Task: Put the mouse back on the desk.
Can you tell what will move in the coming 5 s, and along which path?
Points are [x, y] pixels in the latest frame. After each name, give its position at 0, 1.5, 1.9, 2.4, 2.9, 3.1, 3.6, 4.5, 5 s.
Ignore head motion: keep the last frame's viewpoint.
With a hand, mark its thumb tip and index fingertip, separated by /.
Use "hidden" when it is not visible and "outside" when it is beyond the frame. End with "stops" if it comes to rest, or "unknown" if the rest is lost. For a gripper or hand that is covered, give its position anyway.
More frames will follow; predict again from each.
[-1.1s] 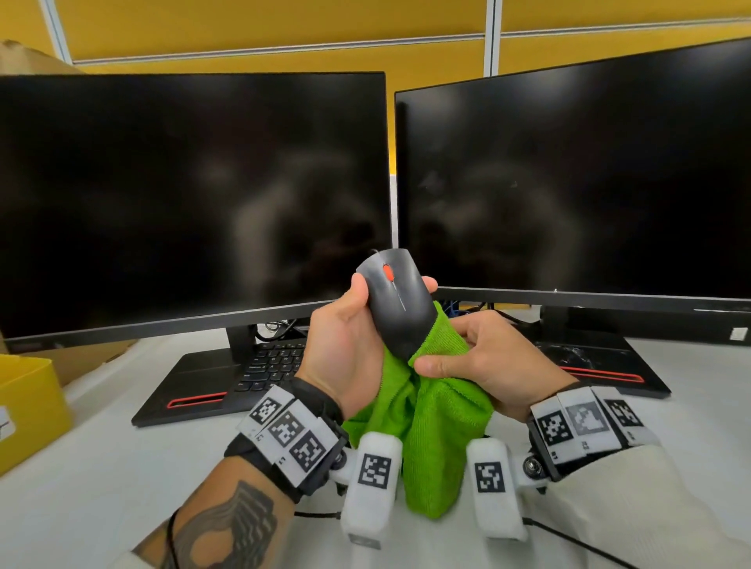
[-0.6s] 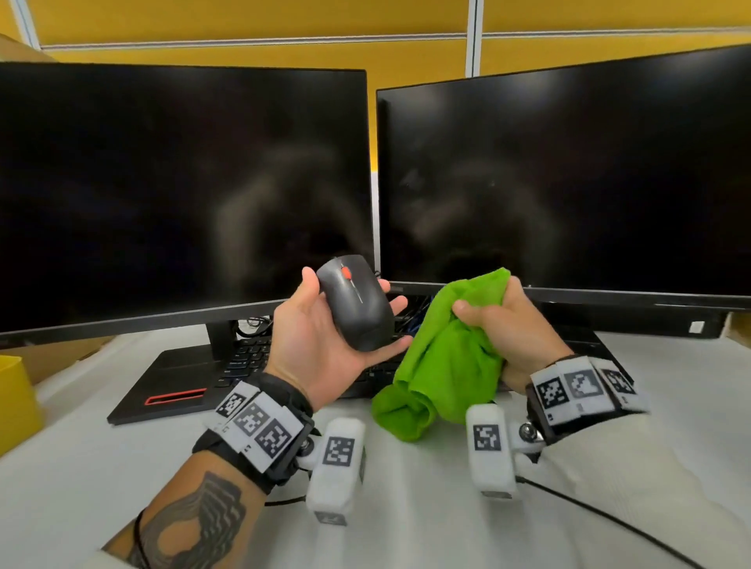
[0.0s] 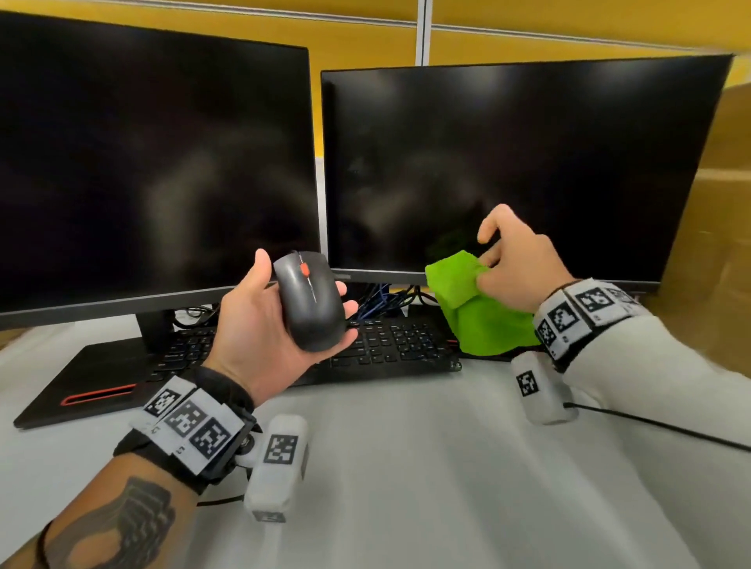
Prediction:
black computer mouse with red wheel: [310, 300] [340, 322] [343, 323] [345, 327] [314, 320] [301, 319] [317, 309] [335, 267] [462, 312]
green rag: [479, 310] [465, 329] [468, 332] [513, 320] [367, 372] [364, 332] [342, 386] [338, 356] [337, 346]
left hand: [262, 253]/[327, 271] [296, 265]/[353, 294] [302, 267]/[356, 296] [302, 270]/[362, 301] [282, 264]/[351, 287] [276, 263]/[348, 282] [261, 258]/[351, 282] [333, 320]/[341, 312] [323, 305]/[331, 299]
right hand: [489, 277]/[475, 250] [470, 324]/[473, 321] [483, 332]/[477, 326] [524, 300]/[487, 298] [362, 316]/[350, 318] [348, 271]/[354, 290] [288, 336]/[361, 312] [324, 280]/[339, 291] [440, 303]/[468, 307]

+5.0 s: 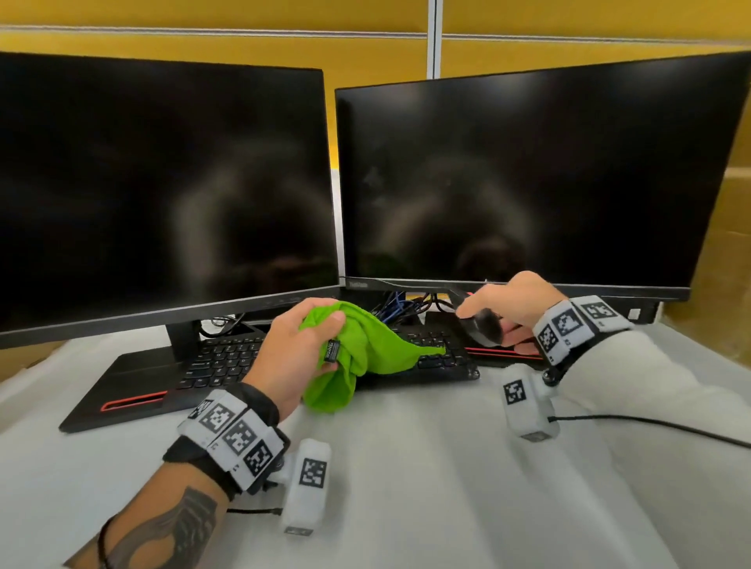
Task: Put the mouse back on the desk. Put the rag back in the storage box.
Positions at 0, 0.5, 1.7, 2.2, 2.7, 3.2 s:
black computer mouse with red wheel: [478, 319] [501, 349] hidden [464, 385] hidden hidden
green rag: [354, 354] [361, 356] [359, 309] [54, 314] outside outside
left hand: [340, 314]/[348, 308] [351, 317]/[359, 312] [354, 259]/[369, 247] [71, 334]/[35, 254] outside outside
right hand: [455, 311]/[484, 314] [472, 339]/[512, 330] [373, 304]/[367, 298] [100, 314]/[56, 298] outside outside

